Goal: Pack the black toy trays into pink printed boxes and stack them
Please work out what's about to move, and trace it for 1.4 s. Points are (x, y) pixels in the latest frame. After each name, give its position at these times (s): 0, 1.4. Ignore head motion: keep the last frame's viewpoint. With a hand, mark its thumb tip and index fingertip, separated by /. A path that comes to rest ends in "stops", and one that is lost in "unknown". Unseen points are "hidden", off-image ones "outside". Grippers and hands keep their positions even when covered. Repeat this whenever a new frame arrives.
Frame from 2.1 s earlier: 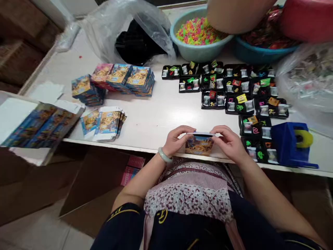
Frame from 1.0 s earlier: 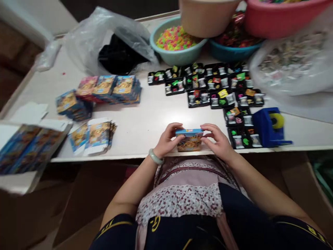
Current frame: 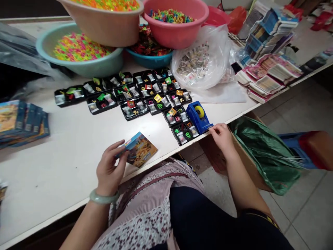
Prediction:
blue printed box: (139, 149) (10, 132)
left hand: (128, 155)/(126, 148) outside
right hand: (211, 129)/(212, 132) (17, 127)/(27, 116)

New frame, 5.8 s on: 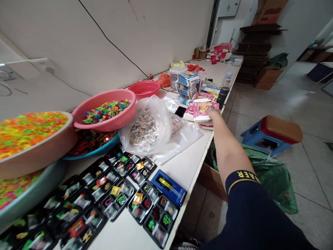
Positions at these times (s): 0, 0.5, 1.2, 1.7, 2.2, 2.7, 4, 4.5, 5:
bundle of flat pink boxes: (204, 110) (194, 115) outside outside outside outside outside outside outside
right hand: (204, 111)/(208, 111) (196, 115)/(199, 116) outside outside outside outside outside outside unknown

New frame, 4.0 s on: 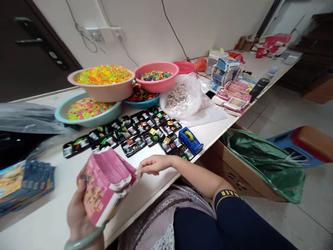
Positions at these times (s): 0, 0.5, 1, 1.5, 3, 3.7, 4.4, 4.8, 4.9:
bundle of flat pink boxes: (106, 184) (139, 193) (131, 190) (122, 202) outside outside stops
pink printed box: hidden hidden hidden hidden hidden (72, 231) (131, 199) (122, 198) (124, 199)
left hand: (91, 179)/(97, 174) (138, 188)/(131, 173) (128, 204)/(119, 183) (117, 224)/(119, 219) outside outside/(56, 236) (118, 210)/(114, 194) (115, 208)/(107, 196) (117, 208)/(103, 196)
right hand: (139, 172)/(139, 177) (137, 138)/(139, 142) unknown

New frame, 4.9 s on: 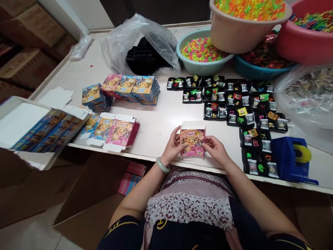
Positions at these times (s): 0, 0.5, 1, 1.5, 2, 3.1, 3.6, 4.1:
pink printed box: (192, 142) (197, 148) (196, 149) (201, 137) (222, 141) (213, 137) (181, 128) (180, 125)
black toy tray: (215, 112) (215, 112) (215, 112) (215, 112) (215, 112) (215, 112) (210, 116) (204, 118)
left hand: (187, 144)/(180, 127) (190, 136)/(189, 133) (193, 136)/(192, 137) (193, 134)/(191, 129) (213, 138)/(211, 132) (207, 138)/(211, 129) (172, 134)/(176, 125) (191, 138)/(188, 131)
right hand: (201, 144)/(203, 136) (209, 138)/(208, 136) (205, 139)/(206, 138) (236, 151)/(235, 140) (318, 171)/(309, 171) (225, 139)/(224, 130) (210, 124)/(206, 120) (203, 127)/(200, 118)

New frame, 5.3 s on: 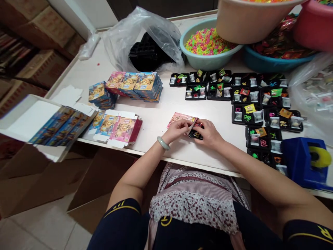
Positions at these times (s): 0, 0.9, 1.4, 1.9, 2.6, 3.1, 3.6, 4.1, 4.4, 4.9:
pink printed box: (182, 124) (202, 132) (197, 153) (196, 153) (196, 157) (217, 143) (223, 143) (218, 148) (212, 150) (160, 121)
black toy tray: (198, 129) (203, 134) (199, 142) hidden hidden hidden hidden hidden hidden hidden
left hand: (189, 130)/(187, 131) (196, 130)/(193, 133) (188, 145)/(187, 136) (191, 144)/(192, 141) (188, 151)/(194, 149) (202, 141)/(202, 135) (206, 141)/(212, 136) (211, 149)/(222, 139) (207, 143)/(213, 138) (128, 124)/(122, 119)
right hand: (194, 137)/(191, 130) (207, 140)/(205, 131) (208, 148)/(206, 138) (207, 147)/(206, 143) (209, 155)/(202, 151) (318, 171)/(318, 165) (332, 185)/(324, 187) (223, 149)/(219, 137) (214, 141)/(218, 127) (165, 130)/(159, 127)

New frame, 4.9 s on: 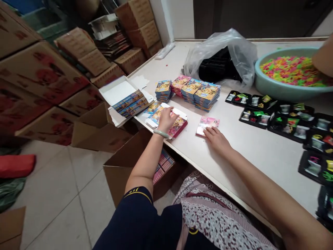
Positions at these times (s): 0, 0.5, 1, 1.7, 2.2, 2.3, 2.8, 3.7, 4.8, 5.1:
pink printed box: (208, 126) (207, 116) stops
pink printed box: (174, 122) (169, 119) (228, 148) (247, 154) (254, 169) (259, 170) (256, 179) (273, 170) (312, 208) (293, 194)
left hand: (180, 118)/(177, 112) (167, 118)/(164, 117) (219, 143)/(223, 139) (234, 154)/(238, 145) (244, 166)/(245, 149) (245, 170)/(248, 149) (254, 164)/(256, 159) (260, 163)/(256, 153) (288, 194)/(331, 195) (284, 187)/(316, 192)
right hand: (208, 137)/(203, 131) (198, 137)/(193, 134) (229, 146)/(231, 148) (250, 155)/(242, 152) (265, 176)/(280, 165) (266, 181)/(283, 166) (277, 177)/(277, 172) outside outside/(328, 207) (294, 188)/(301, 175)

